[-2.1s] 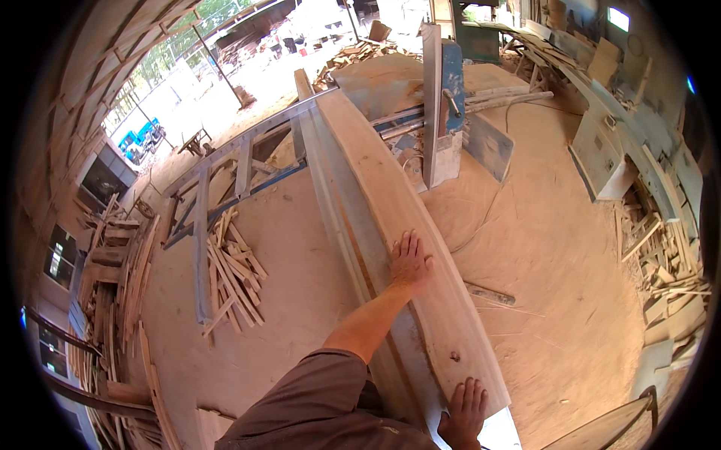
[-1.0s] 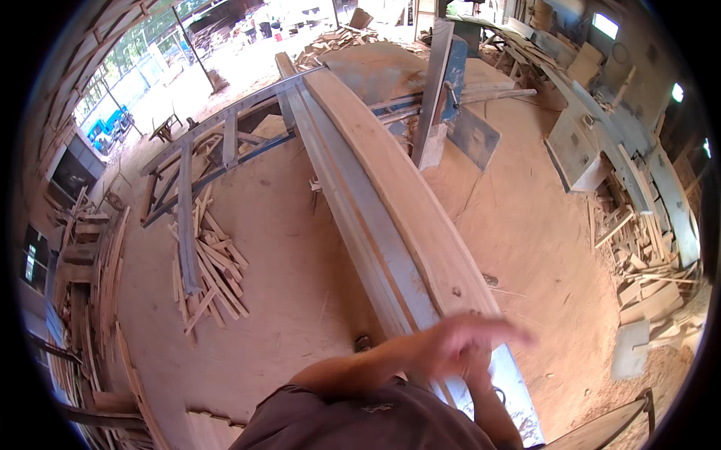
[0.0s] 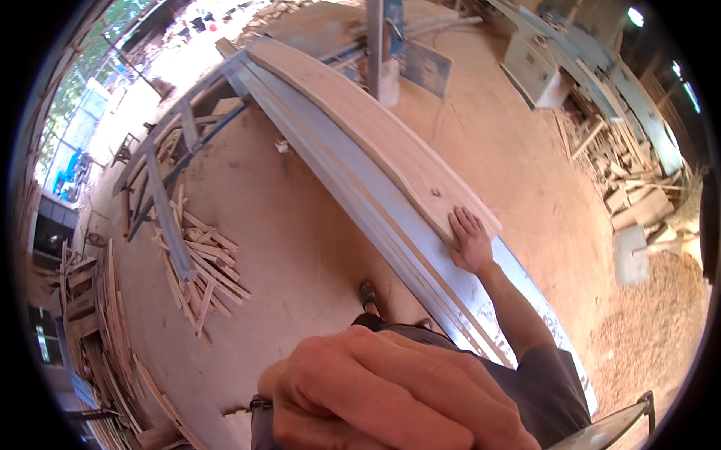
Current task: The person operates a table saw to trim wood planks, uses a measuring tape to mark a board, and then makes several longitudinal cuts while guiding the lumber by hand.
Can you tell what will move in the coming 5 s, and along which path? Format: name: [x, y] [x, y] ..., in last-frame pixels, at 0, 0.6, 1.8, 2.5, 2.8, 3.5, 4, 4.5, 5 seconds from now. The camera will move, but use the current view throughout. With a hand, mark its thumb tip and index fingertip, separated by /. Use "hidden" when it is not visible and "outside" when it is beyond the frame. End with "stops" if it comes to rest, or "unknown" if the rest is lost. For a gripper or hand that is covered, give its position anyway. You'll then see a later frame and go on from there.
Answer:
long wooden plank with a knot: [381, 133] [385, 128] [364, 112] [353, 103] [347, 100] [344, 94] [338, 89] [336, 86] [329, 82]
metal sliding table of the saw: [366, 191] [366, 191] [366, 191] [324, 65] [312, 61] [304, 68] [312, 89] [314, 86] [301, 79]
left hand: outside [442, 409]/[476, 377] [389, 160]/[368, 157] [377, 143]/[357, 141] [371, 138]/[351, 135] [357, 130]/[341, 128] [350, 193]/[329, 189] [342, 184]/[322, 181] [335, 174]/[316, 171]
right hand: [458, 248]/[454, 214] [461, 249]/[457, 216] [445, 243]/[444, 212] [429, 221]/[428, 191] [421, 211]/[420, 180] [407, 188]/[403, 162] [398, 180]/[396, 154] [390, 170]/[388, 146] [380, 160]/[379, 137]

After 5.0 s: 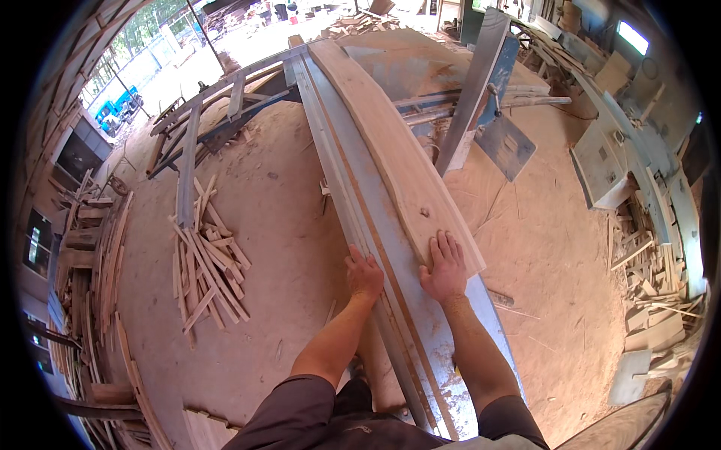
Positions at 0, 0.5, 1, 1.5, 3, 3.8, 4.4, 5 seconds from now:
long wooden plank with a knot: [395, 148] [385, 138] [382, 131] [377, 123] [369, 110] [362, 105] [362, 101] [361, 98]
metal sliding table of the saw: [366, 208] [360, 199] [359, 188] [354, 177] [354, 164] [350, 158] [349, 154] [346, 146]
left hand: [371, 258]/[350, 247] [366, 246]/[347, 236] [362, 232]/[340, 227] [355, 217]/[334, 213] [350, 194]/[331, 191] [347, 186]/[329, 183] [344, 179]/[326, 179] [334, 158]/[318, 159]
right hand: [428, 267]/[435, 239] [422, 254]/[427, 229] [421, 251]/[423, 228] [415, 240]/[418, 216] [406, 211]/[408, 191] [400, 200]/[403, 180] stops

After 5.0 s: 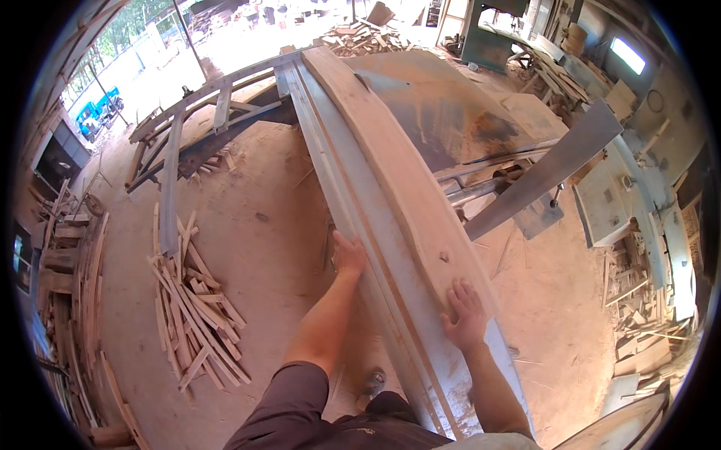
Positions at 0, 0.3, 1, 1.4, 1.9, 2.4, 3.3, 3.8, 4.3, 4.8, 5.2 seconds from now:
long wooden plank with a knot: [403, 171] [405, 168] [402, 162] [399, 159] [397, 157] [396, 153] [393, 148] stops
metal sliding table of the saw: [374, 225] [376, 220] [373, 210] [371, 208] [367, 206] [368, 202] [367, 196] stops
left hand: [358, 238]/[334, 234] [355, 235]/[333, 232] [352, 229]/[330, 225] [351, 226]/[329, 221] [349, 220]/[328, 218] [347, 217]/[326, 214] [344, 208]/[323, 207] [344, 206]/[324, 205] [343, 205]/[323, 204] stops
right hand: [448, 316]/[452, 294] [449, 320]/[453, 297] [445, 312]/[449, 289] [443, 309]/[447, 285] [441, 304]/[445, 281] [439, 298]/[442, 274] [434, 290]/[438, 266] [433, 286]/[437, 263] [433, 284]/[437, 262] [433, 284]/[436, 260] [431, 280]/[434, 257]

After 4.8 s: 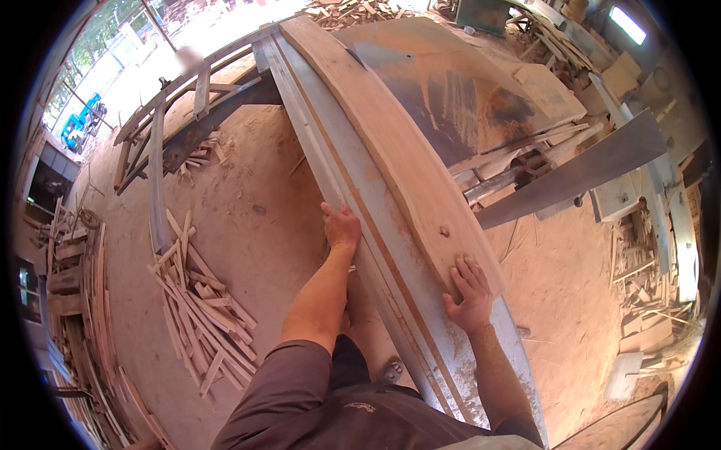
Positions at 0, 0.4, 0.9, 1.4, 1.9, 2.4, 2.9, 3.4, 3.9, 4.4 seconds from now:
long wooden plank with a knot: [398, 142] [397, 138] [393, 134] [391, 133] [390, 131] [386, 129] [384, 126] [381, 122] stops
metal sliding table of the saw: [368, 197] [368, 194] [366, 191] [365, 190] [363, 187] [360, 185] [359, 183] [356, 180] stops
left hand: [345, 205]/[321, 203] [343, 202]/[320, 201] [341, 198]/[318, 197] [340, 194]/[318, 194] [338, 191]/[317, 190] [336, 186]/[315, 187] [334, 183]/[313, 183] [334, 183]/[314, 184] [337, 187]/[316, 187] [332, 184]/[311, 184]
right hand: [451, 295]/[455, 271] [449, 291]/[453, 267] [447, 287]/[450, 262] [445, 282]/[448, 258] [443, 277]/[446, 252] [441, 272]/[444, 248] [438, 268]/[441, 244] [438, 268]/[441, 244] [439, 272]/[442, 248] [435, 267]/[438, 242]

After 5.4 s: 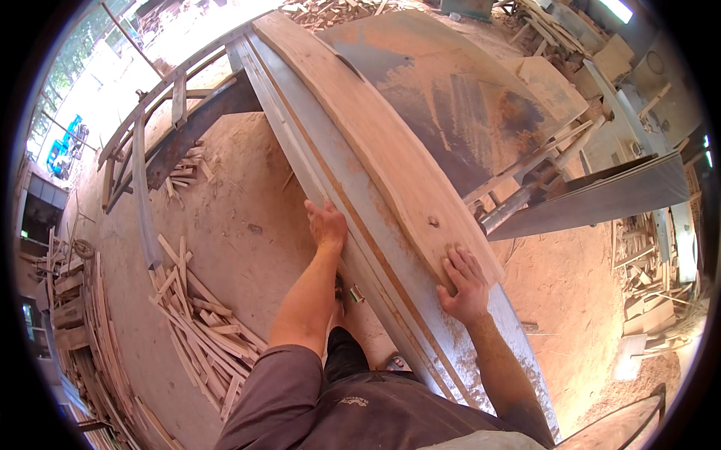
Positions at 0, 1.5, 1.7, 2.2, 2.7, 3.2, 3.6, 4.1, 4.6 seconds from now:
long wooden plank with a knot: [383, 133] [368, 118] [367, 113] [357, 102] [351, 98] [344, 90] [339, 84] [332, 79] [327, 75]
metal sliding table of the saw: [362, 197] [346, 168] [344, 157] [326, 133] [318, 122] [320, 139] [313, 108] [308, 105] [304, 101]
left hand: [328, 201]/[305, 202] [309, 169]/[291, 173] [305, 163]/[287, 167] [299, 150]/[281, 156] [296, 145]/[279, 151] [289, 137]/[274, 143] [282, 129]/[269, 135] [277, 119]/[266, 125] [274, 112]/[266, 120]
right hand: [445, 286]/[448, 263] [418, 247]/[421, 222] [412, 240]/[414, 214] [401, 219]/[401, 194] [394, 210]/[395, 185] unknown

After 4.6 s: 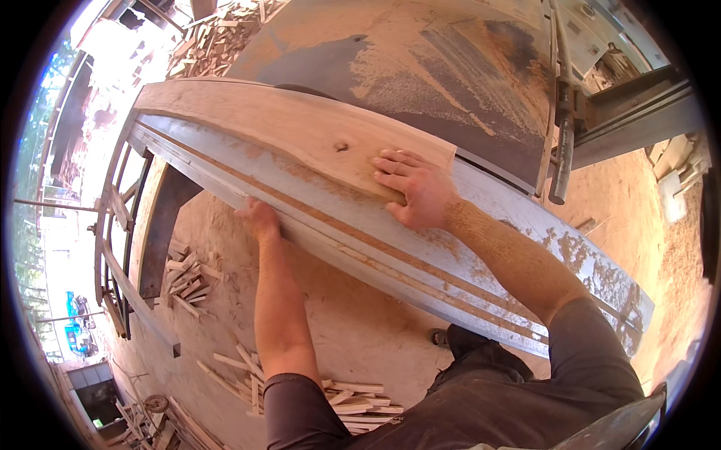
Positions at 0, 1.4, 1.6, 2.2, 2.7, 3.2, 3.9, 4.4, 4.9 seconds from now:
long wooden plank with a knot: [293, 121] [245, 112] [242, 112] [241, 111] [235, 144] [203, 195] [193, 196] [198, 187] [224, 220]
metal sliding table of the saw: [329, 207] [266, 176] [253, 173] [274, 189] [282, 140] [190, 180] stops
left hand: [248, 196]/[243, 207] [214, 179]/[210, 194] [216, 178]/[211, 189] [232, 195]/[228, 193] [232, 186]/[228, 187] [218, 250]/[237, 246] [219, 274]/[236, 276] [258, 279]/[277, 270] [305, 304]/[324, 285]
right hand: [394, 201]/[380, 175] [317, 171]/[304, 149] [313, 171]/[300, 148] [337, 175]/[370, 154] [303, 238]/[339, 212] [272, 290]/[289, 258] [262, 306]/[264, 290] [292, 318]/[306, 290] [343, 363]/[354, 327]

